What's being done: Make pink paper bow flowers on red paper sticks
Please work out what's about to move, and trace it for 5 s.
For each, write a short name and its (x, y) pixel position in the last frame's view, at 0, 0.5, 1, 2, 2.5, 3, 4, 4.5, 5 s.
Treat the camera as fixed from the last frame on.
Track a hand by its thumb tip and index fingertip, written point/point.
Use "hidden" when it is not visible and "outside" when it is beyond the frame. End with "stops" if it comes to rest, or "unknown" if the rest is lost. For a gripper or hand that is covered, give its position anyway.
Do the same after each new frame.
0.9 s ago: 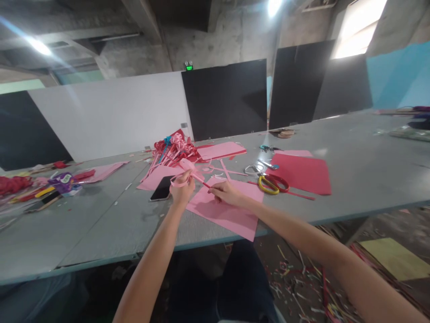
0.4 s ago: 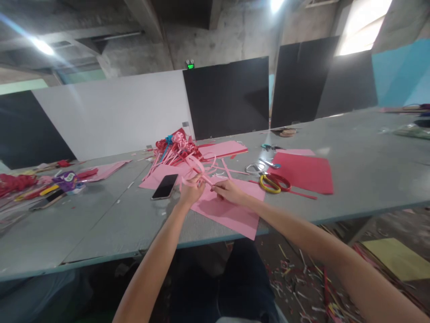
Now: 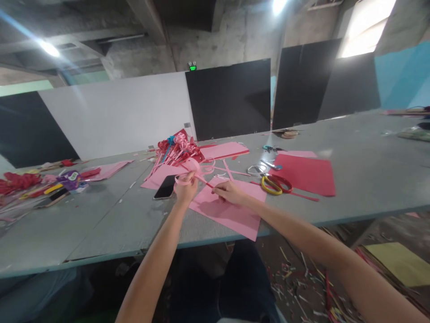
pink paper bow flower on red stick: (195, 172) (192, 173) (194, 173) (197, 174) (195, 172) (193, 173) (195, 173) (197, 174) (206, 171)
right hand: (215, 191)/(216, 198) (215, 191)/(216, 198) (215, 190)/(217, 197) (215, 187)/(220, 196) (215, 187)/(221, 196) (215, 187)/(219, 195) (217, 189)/(217, 195) (218, 188)/(220, 195) (220, 181)/(223, 189)

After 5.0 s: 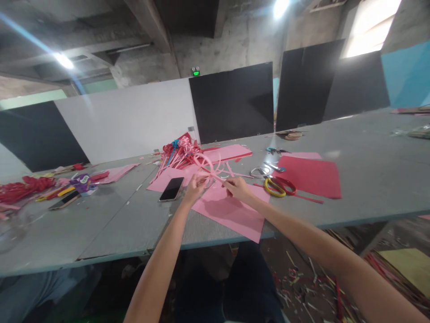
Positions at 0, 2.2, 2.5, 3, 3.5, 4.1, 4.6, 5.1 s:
pink paper bow flower on red stick: (210, 173) (208, 166) (178, 170) (170, 178) (170, 179) (171, 176) (173, 180) (173, 180)
thin white tape roll: (257, 173) (257, 173) (257, 173) (257, 173) (257, 173) (255, 168) (246, 160) (227, 171)
left hand: (206, 181)/(209, 175) (206, 177)/(210, 176) (180, 176)/(181, 174) (168, 188)/(166, 186) (170, 189)/(167, 188) (174, 181)/(172, 177) (213, 182)/(218, 180) (226, 175)/(226, 169)
right hand: (223, 183)/(226, 191) (216, 194)/(220, 197) (224, 194)/(223, 196) (232, 184)/(229, 184) (262, 170)/(260, 171) (258, 168)/(255, 169) (249, 164)/(246, 164) (229, 177)/(224, 176)

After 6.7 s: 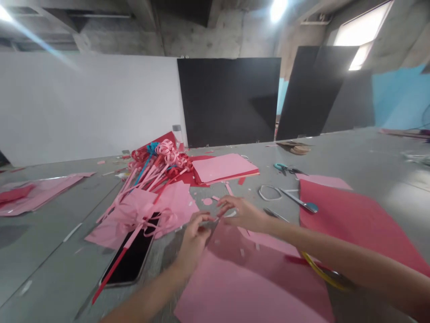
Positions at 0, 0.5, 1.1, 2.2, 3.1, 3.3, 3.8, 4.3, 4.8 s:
long pink paper strip: (242, 221) (242, 221) (242, 221) (242, 221) (243, 232) (245, 237) (203, 234) (199, 257) (196, 264)
left hand: (207, 230)/(214, 220) (208, 231)/(215, 219) (206, 226)/(204, 209) (210, 225)/(213, 222) (209, 228)/(213, 222) (209, 227)/(214, 223) (204, 216)/(212, 216) (209, 216)/(212, 217) (208, 216)/(209, 219)
right hand: (222, 220)/(216, 206) (212, 220)/(211, 207) (228, 185)/(221, 172) (232, 192)/(221, 177) (236, 195)/(221, 181) (240, 200)/(222, 185) (222, 201)/(208, 182) (210, 206)/(209, 206) (210, 209)/(210, 209)

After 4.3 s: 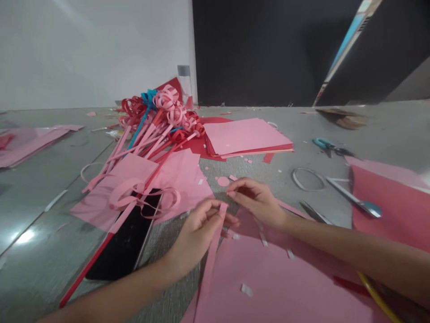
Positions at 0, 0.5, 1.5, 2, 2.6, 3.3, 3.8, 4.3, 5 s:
long pink paper strip: (210, 260) (211, 276) (222, 288) (216, 265) (197, 271) (210, 269) (212, 267) (216, 269) (222, 269)
left hand: (229, 210)/(231, 210) (227, 211)/(226, 212) (231, 212)/(228, 211) (228, 207)/(223, 206) (222, 210)/(224, 215) (222, 208)/(225, 212) (223, 209)/(228, 209) (224, 214)/(228, 207) (224, 215)/(226, 213)
right hand: (229, 194)/(228, 193) (229, 198)/(228, 197) (233, 201)/(231, 202) (231, 200)/(228, 203) (230, 208)/(235, 202) (231, 201)/(247, 195) (230, 201)/(247, 195) (230, 202)/(246, 198) (231, 203)/(243, 198)

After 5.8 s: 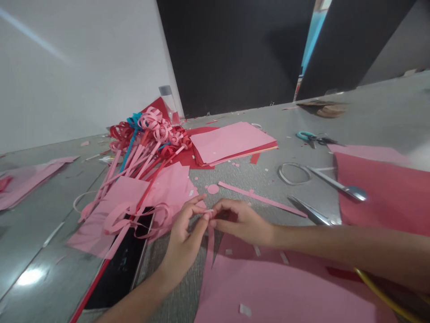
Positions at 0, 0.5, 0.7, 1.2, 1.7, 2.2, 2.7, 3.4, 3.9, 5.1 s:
long pink paper strip: (209, 265) (223, 264) (244, 252) (267, 253) (269, 259) stops
left hand: (206, 214)/(208, 218) (206, 217)/(209, 221) (209, 218)/(209, 222) (209, 215)/(209, 220) (208, 219)/(210, 217) (209, 219)/(213, 220) (208, 219)/(214, 221) stops
right hand: (210, 224)/(212, 221) (210, 225)/(216, 218) (214, 221)/(215, 221) (210, 223)/(214, 223) (214, 219)/(215, 221) (215, 220)/(216, 225) (216, 221)/(217, 226) (218, 222)/(218, 226) (219, 221)/(220, 225) (215, 222)/(217, 227)

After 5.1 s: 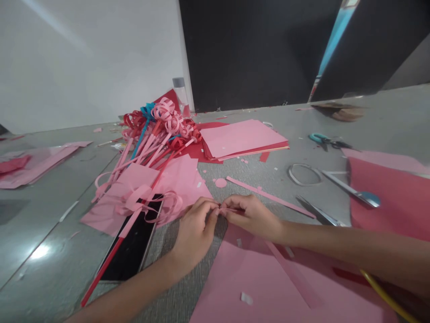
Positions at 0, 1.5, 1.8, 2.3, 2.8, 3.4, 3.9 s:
long pink paper strip: (275, 253) (272, 245) (273, 245) (271, 235) (259, 233) (229, 259) (201, 265)
left hand: (216, 208)/(220, 215) (204, 210)/(220, 205) (204, 211)/(220, 210) (210, 215)/(221, 198) (219, 211)/(219, 212) (218, 209)/(216, 214) (220, 209)/(222, 212)
right hand: (222, 212)/(224, 217) (218, 214)/(225, 220) (218, 216)/(224, 220) (222, 206)/(223, 212) (222, 208)/(216, 204) (230, 187)/(228, 184) (234, 180)/(233, 183)

